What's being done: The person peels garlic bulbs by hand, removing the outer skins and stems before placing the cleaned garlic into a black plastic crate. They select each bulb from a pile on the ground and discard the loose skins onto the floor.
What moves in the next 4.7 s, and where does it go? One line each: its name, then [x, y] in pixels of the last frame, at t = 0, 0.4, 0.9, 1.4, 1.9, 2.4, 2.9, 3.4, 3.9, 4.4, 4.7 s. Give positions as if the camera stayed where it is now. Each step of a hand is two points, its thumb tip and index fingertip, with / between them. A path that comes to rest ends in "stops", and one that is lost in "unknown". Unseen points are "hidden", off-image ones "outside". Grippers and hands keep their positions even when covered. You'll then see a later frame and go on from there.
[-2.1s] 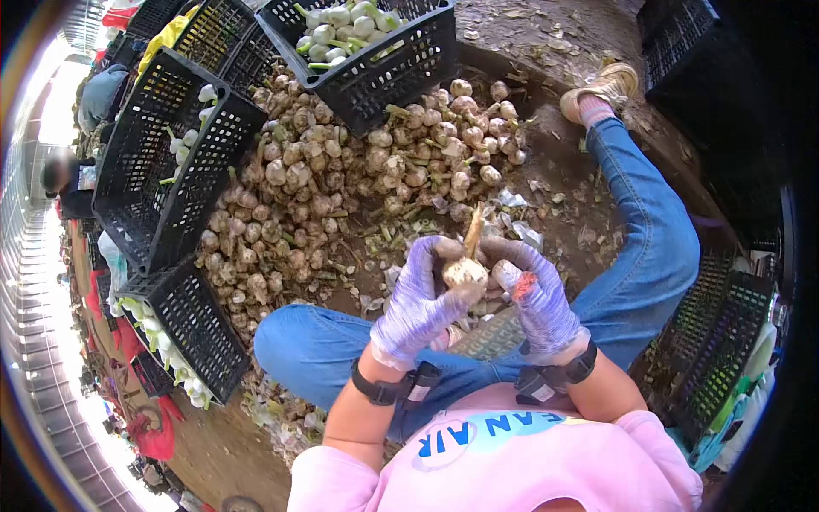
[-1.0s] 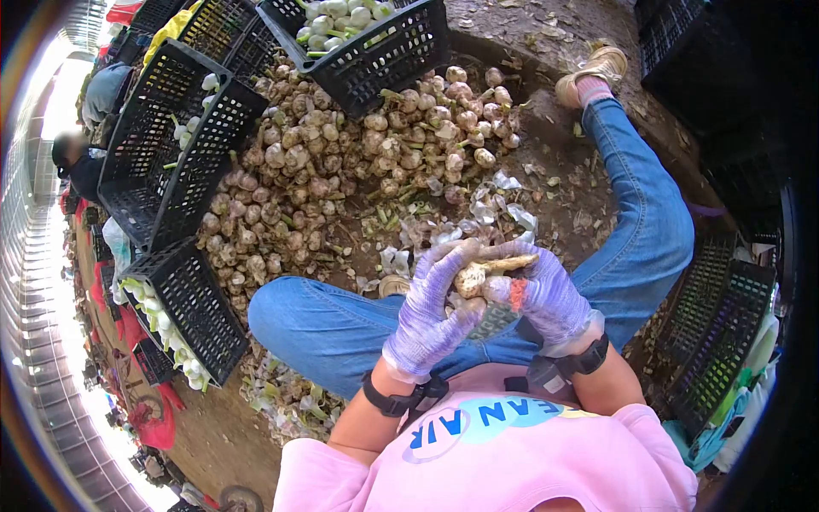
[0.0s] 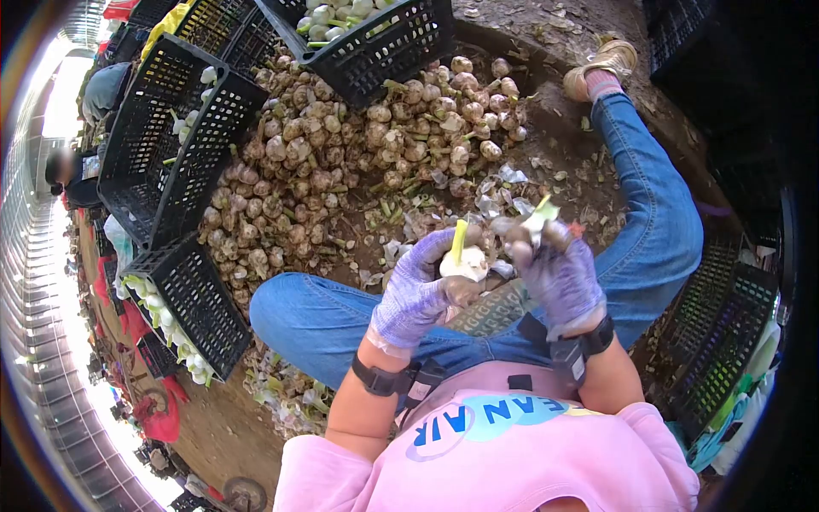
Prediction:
garlic bulb: [463, 265] [470, 270] [468, 271] [480, 275] [442, 251] [417, 205] hidden hidden hidden hidden hidden
garlic bulb: hidden hidden hidden hidden hidden hidden hidden [481, 226] [479, 258] [476, 263] [480, 252]
left hand: [473, 287]/[472, 235] [496, 304]/[470, 239] [491, 303]/[460, 247] [473, 298]/[470, 254] [418, 253]/[428, 228] [395, 178]/[407, 181] [463, 164]/[460, 144] [502, 247]/[475, 209] [487, 280]/[473, 237] [483, 267]/[475, 241] [473, 245]/[473, 242]
right hand: [547, 229]/[520, 218] [497, 279]/[492, 252] [497, 279]/[494, 261] [512, 260]/[503, 257] [524, 264]/[527, 216] [474, 279]/[473, 269] [515, 228]/[509, 212] [506, 218]/[496, 206] [505, 264]/[492, 245] [504, 262]/[486, 240] [512, 255]/[484, 241]

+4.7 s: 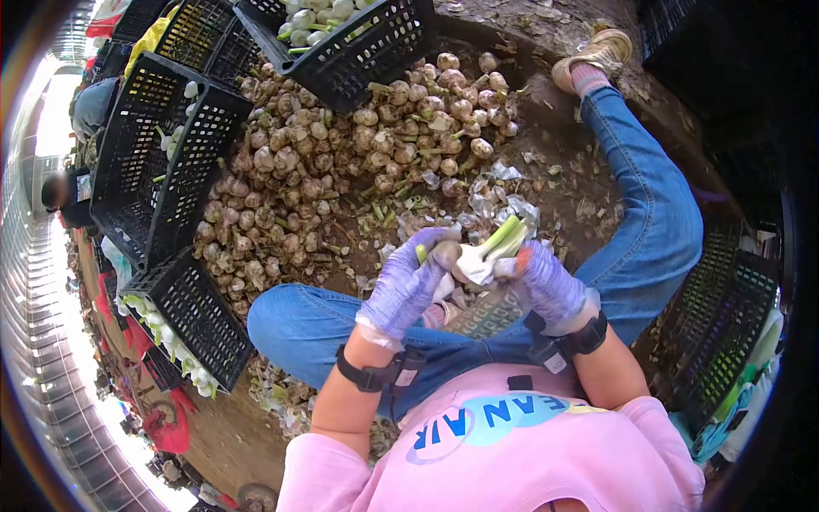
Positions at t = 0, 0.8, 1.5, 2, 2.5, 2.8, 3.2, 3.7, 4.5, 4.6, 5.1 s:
garlic bulb: hidden hidden [417, 298] [133, 180] hidden hidden hidden hidden hidden hidden hidden
garlic bulb: [471, 264] [463, 260] [440, 266] [151, 143] hidden hidden hidden hidden hidden hidden hidden
garlic bulb: hidden hidden hidden hidden hidden [392, 150] [469, 260] [463, 268] [464, 259] [465, 255] [467, 266]
left hand: [463, 258]/[464, 251] [454, 275]/[447, 247] [414, 284]/[403, 239] [121, 187]/[130, 178] [395, 149]/[387, 125] [397, 161]/[390, 136] [481, 285]/[457, 238] [479, 299]/[447, 256] [441, 247]/[458, 232] [445, 247]/[458, 229] [482, 298]/[460, 230]
right hand: [503, 267]/[475, 251] [566, 211]/[547, 195] [523, 236]/[521, 229] [494, 259]/[493, 253] [499, 227]/[496, 219] [497, 215]/[492, 195] [491, 240]/[480, 222] [498, 270]/[480, 243] [537, 242]/[491, 241] [537, 246]/[492, 241] [495, 257]/[492, 232]

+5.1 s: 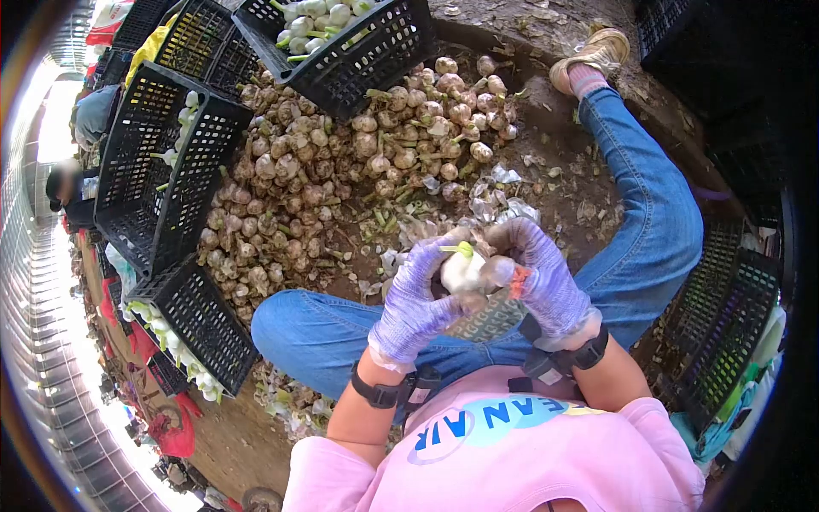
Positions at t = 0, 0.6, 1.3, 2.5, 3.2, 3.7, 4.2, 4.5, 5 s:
garlic bulb: [463, 273] [467, 276] [430, 256] hidden hidden hidden hidden hidden hidden
pinkish garlic bulb: [452, 191] [452, 191] [452, 191] [452, 191] [467, 214] [484, 241] [479, 280] [472, 283] [471, 278]
left hand: [479, 305]/[456, 237] [467, 305]/[457, 243] [403, 261]/[418, 226] [471, 303]/[471, 286] [464, 197]/[461, 185] [491, 254]/[481, 205] [486, 308]/[467, 267] [473, 306]/[468, 266] [481, 302]/[468, 258]
right hand: [490, 263]/[488, 239] [490, 271]/[487, 264] [532, 255]/[528, 215] [494, 296]/[489, 283] [516, 214]/[513, 193] [503, 230]/[498, 208] [487, 269]/[481, 254] [494, 275]/[484, 260] [496, 266]/[486, 253]

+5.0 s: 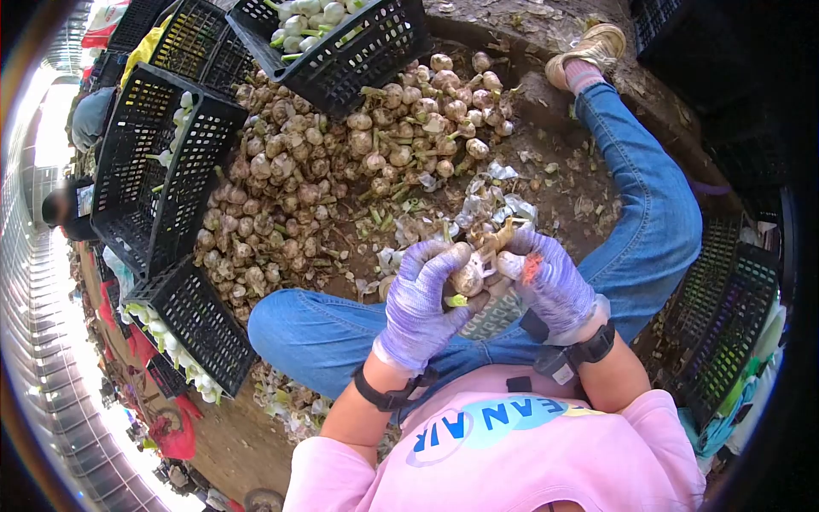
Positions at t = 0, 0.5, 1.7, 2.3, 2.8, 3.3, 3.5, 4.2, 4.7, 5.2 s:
garlic bulb: hidden hidden [449, 309] [448, 299] [440, 307] [431, 316] [420, 292] [418, 277] [437, 263] [151, 215]
pinkish garlic bulb: [468, 275] [466, 275] [472, 268] [469, 263] [472, 286] [461, 289] [428, 241] [421, 237] [449, 211] [153, 183]
left hand: [478, 299]/[464, 253] [481, 306]/[463, 251] [456, 272]/[464, 242] [454, 262]/[452, 243] [458, 283]/[467, 258] [441, 269]/[450, 255] [409, 242]/[420, 233] [391, 235]/[408, 225] [424, 212]/[433, 209] [143, 172]/[138, 169]
right hand: [493, 261]/[483, 249] [493, 268]/[482, 252] [498, 266]/[477, 256] [499, 277]/[483, 265] [497, 295]/[491, 253] [496, 308]/[489, 300] [534, 283]/[510, 270] [507, 230]/[495, 227] [464, 235]/[466, 211] [493, 221]/[493, 218]

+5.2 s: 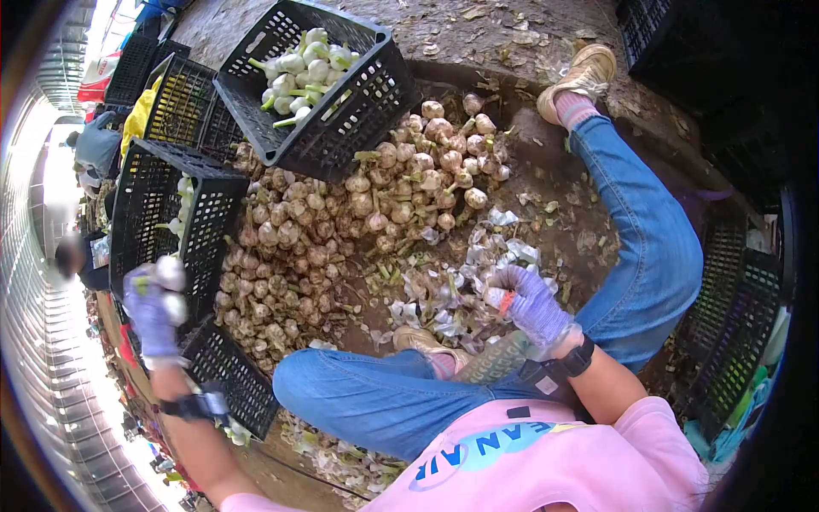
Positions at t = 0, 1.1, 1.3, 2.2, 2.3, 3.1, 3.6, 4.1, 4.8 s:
garlic bulb: hidden [463, 263] [466, 327] [461, 347] [459, 351] [463, 321] [462, 297] [460, 278] [448, 393]
garlic bulb: [445, 221] [445, 221] [445, 221] [445, 221] [445, 221] [445, 221] [445, 219] [468, 251] [468, 350]
left hand: [159, 272]/[153, 264] [481, 280]/[458, 242] [479, 359]/[453, 301] [445, 342]/[464, 320] [436, 341]/[462, 318] [431, 316]/[443, 288] [452, 227]/[439, 216] [469, 252]/[463, 239] [466, 376]/[460, 334]
right hand: [486, 296]/[487, 290] [496, 278]/[490, 257] [487, 313]/[476, 295] [497, 336]/[477, 320] [501, 343]/[482, 323] [486, 326]/[484, 297] [501, 289]/[488, 271] [503, 267]/[500, 250] [488, 353]/[481, 340]

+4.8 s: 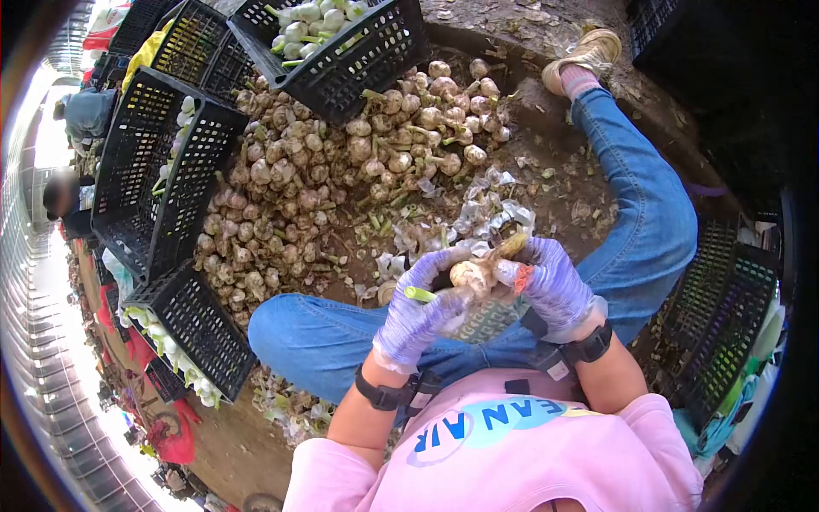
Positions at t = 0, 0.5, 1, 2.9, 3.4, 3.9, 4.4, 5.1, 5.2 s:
garlic bulb: [450, 320] [438, 308] [449, 306] [133, 156] hidden hidden hidden hidden hidden
garlic bulb: [471, 278] [462, 275] [463, 262] [142, 141] hidden hidden hidden hidden hidden
garlic bulb: [372, 168] [372, 168] [372, 168] [372, 168] [379, 169] [458, 239] [465, 278] [470, 268] [469, 263]
left hand: [474, 296]/[465, 256] [447, 262]/[464, 248] [464, 271]/[467, 233] [179, 167]/[166, 171] [386, 173]/[369, 159] [452, 241]/[457, 215] [445, 269]/[465, 237] [444, 249]/[459, 237] [446, 250]/[463, 234]
right hand: [498, 270]/[488, 261] [490, 288]/[479, 268] [498, 282]/[486, 261] [474, 278]/[473, 267] [483, 230]/[477, 219] [486, 231]/[478, 211] [494, 269]/[485, 252] [514, 249]/[482, 237] [537, 236]/[487, 234]

